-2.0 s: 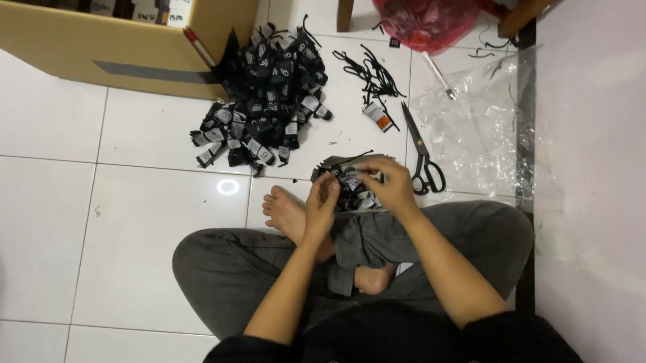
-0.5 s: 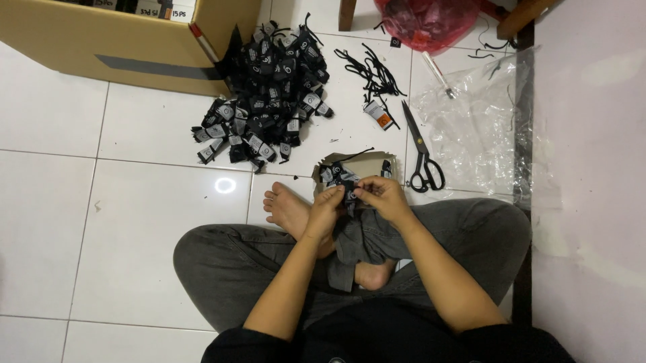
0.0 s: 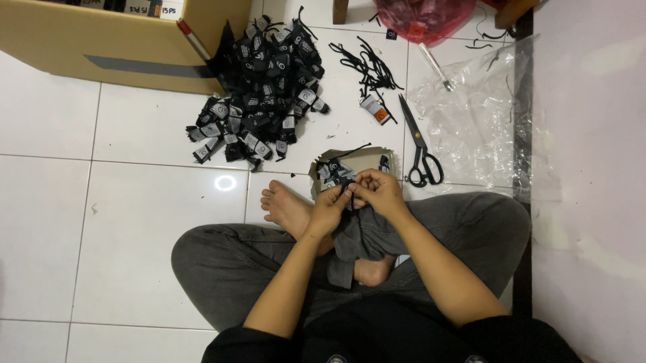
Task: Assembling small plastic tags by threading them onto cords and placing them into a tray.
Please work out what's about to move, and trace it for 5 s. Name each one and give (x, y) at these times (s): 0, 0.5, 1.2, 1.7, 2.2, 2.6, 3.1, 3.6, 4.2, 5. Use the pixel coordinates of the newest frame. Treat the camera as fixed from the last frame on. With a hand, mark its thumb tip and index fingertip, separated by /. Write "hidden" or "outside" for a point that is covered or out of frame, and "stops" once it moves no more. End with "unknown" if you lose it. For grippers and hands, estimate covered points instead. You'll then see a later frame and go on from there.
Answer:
bunch of black fabric tags: (346, 188) (336, 183) (296, 172) (324, 181) (331, 187) (339, 192) (342, 192) (337, 188) (339, 180) (313, 178)
left hand: (354, 189)/(360, 187) (331, 179)/(339, 178) (295, 167)/(302, 162) (330, 178)/(333, 176) (328, 178)/(338, 178) (336, 184)/(343, 187) (344, 187)/(351, 187) (336, 183)/(346, 183) (337, 181)/(343, 172) (312, 174)/(324, 175)
right hand: (352, 186)/(355, 182) (347, 185)/(356, 169) (345, 199)/(342, 187) (356, 186)/(359, 175) (354, 184)/(347, 166) (342, 197)/(351, 155) (345, 183)/(348, 168) (342, 200)/(344, 195) (340, 183)/(347, 183) (349, 193)/(352, 189)

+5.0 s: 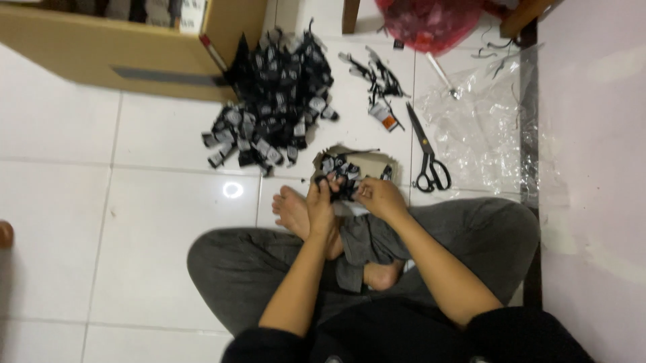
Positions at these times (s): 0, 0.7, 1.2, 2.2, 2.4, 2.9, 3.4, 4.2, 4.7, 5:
bunch of black fabric tags: (323, 183) (328, 191) (329, 187) (341, 194) (341, 193) (342, 191) (332, 186) (327, 188) (318, 192) (321, 190)
left hand: (323, 178)/(334, 179) (329, 187)/(339, 187) (329, 181)/(339, 181) (332, 185)/(343, 180) (336, 186)/(346, 183) (336, 185)/(345, 184) (327, 177)/(337, 172) (328, 177)/(341, 178) (309, 181)/(323, 187) (311, 179)/(329, 186)
right hand: (358, 197)/(361, 193) (360, 182)/(359, 184) (361, 182)/(369, 183) (338, 188)/(343, 188) (341, 187)/(343, 188) (341, 183)/(343, 187) (333, 193)/(342, 190) (330, 192)/(331, 189) (347, 191)/(345, 190) (356, 180)/(355, 167)

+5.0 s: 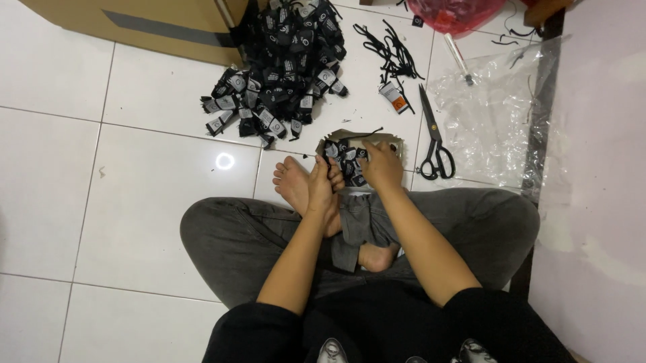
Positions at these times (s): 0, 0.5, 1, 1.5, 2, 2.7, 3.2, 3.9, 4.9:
left hand: (317, 153)/(334, 163) (311, 154)/(339, 158) (321, 155)/(341, 158) (328, 156)/(342, 156) (312, 155)/(329, 158) (323, 159)/(330, 157) (333, 157)/(342, 160) (318, 156)/(345, 155) (331, 157)/(344, 161)
right hand: (361, 159)/(362, 145) (348, 159)/(351, 159) (340, 167)/(338, 165) (337, 176)/(333, 168) (330, 189)/(330, 183) (355, 169)/(355, 165) (362, 153)/(366, 149) (337, 179)/(339, 180) (377, 151)/(374, 156)

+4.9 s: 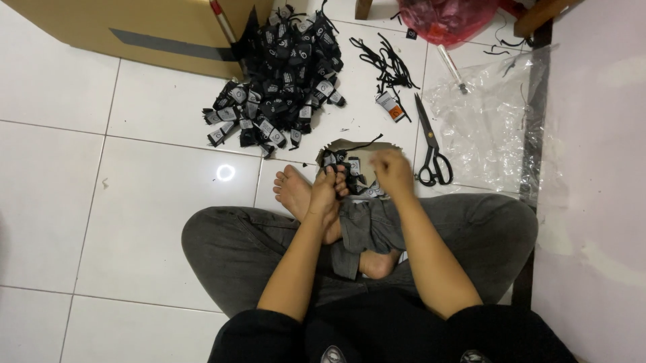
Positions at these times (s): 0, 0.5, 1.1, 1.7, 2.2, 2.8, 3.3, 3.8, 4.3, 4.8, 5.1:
bunch of black fabric tags: (330, 169) (332, 173) (332, 173) (343, 181) (336, 173) (328, 171) (331, 172) (336, 176) (335, 173) (338, 173) (330, 174)
left hand: (330, 165)/(343, 168) (323, 160)/(341, 164) (321, 168)/(336, 172) (340, 171)/(349, 165) (332, 165)/(344, 160) (331, 163)/(338, 161) (330, 163)/(341, 164) (346, 169)/(345, 173) (320, 159)/(350, 170) (338, 163)/(351, 168) (324, 160)/(344, 163)
right hand: (375, 159)/(372, 163) (361, 175)/(358, 172) (345, 173)/(344, 181) (337, 180)/(348, 190) (337, 183)/(350, 193) (369, 163)/(365, 159) (365, 175)/(365, 171) (354, 181)/(348, 174) (357, 169)/(361, 169) (343, 178)/(352, 177) (340, 194)/(359, 189)

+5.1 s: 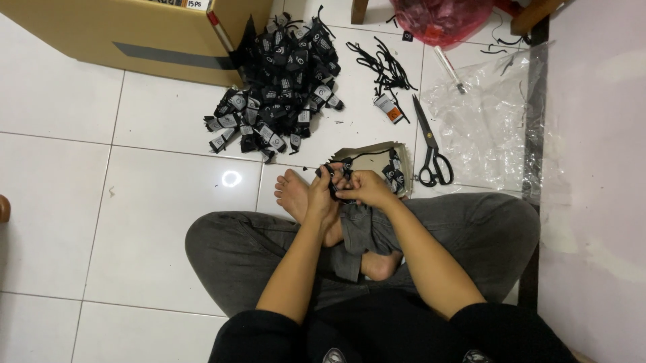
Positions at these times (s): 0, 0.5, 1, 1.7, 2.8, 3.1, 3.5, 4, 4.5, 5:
left hand: (322, 162)/(341, 165) (324, 162)/(340, 169) (322, 162)/(339, 169) (316, 161)/(350, 167) (323, 161)/(334, 171) (307, 160)/(330, 169) (327, 165)/(331, 169) (342, 163)/(345, 170) (339, 164)/(348, 171) (319, 163)/(332, 167)
right hand: (339, 196)/(357, 190) (356, 192)/(360, 178) (359, 191)/(357, 189) (346, 181)/(348, 161) (359, 185)/(357, 178) (362, 186)/(359, 183) (360, 169)/(361, 165) (342, 180)/(346, 185) (340, 176)/(346, 186) (346, 185)/(349, 181)

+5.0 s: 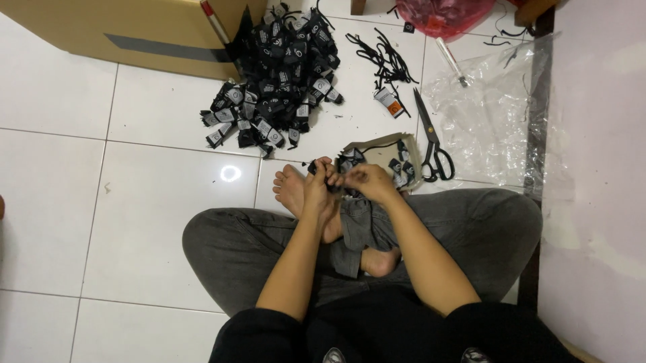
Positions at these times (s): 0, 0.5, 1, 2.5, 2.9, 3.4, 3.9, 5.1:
bunch of black fabric tags: (317, 169) (322, 169) (328, 170) (333, 171) (342, 175) (347, 170) (348, 162) (356, 173)
left hand: (316, 158)/(329, 162) (319, 158)/(338, 158) (340, 162)/(338, 171) (318, 158)/(340, 157) (324, 159)/(346, 156) (333, 161)/(355, 179) (349, 171)/(357, 174) (356, 179)/(358, 174)
right hand: (344, 181)/(347, 176) (360, 163)/(365, 155) (352, 169)/(352, 159) (346, 168)/(349, 161) (341, 173)/(345, 167) (347, 162)/(348, 164) (365, 151)/(364, 155) (360, 181)/(360, 181)

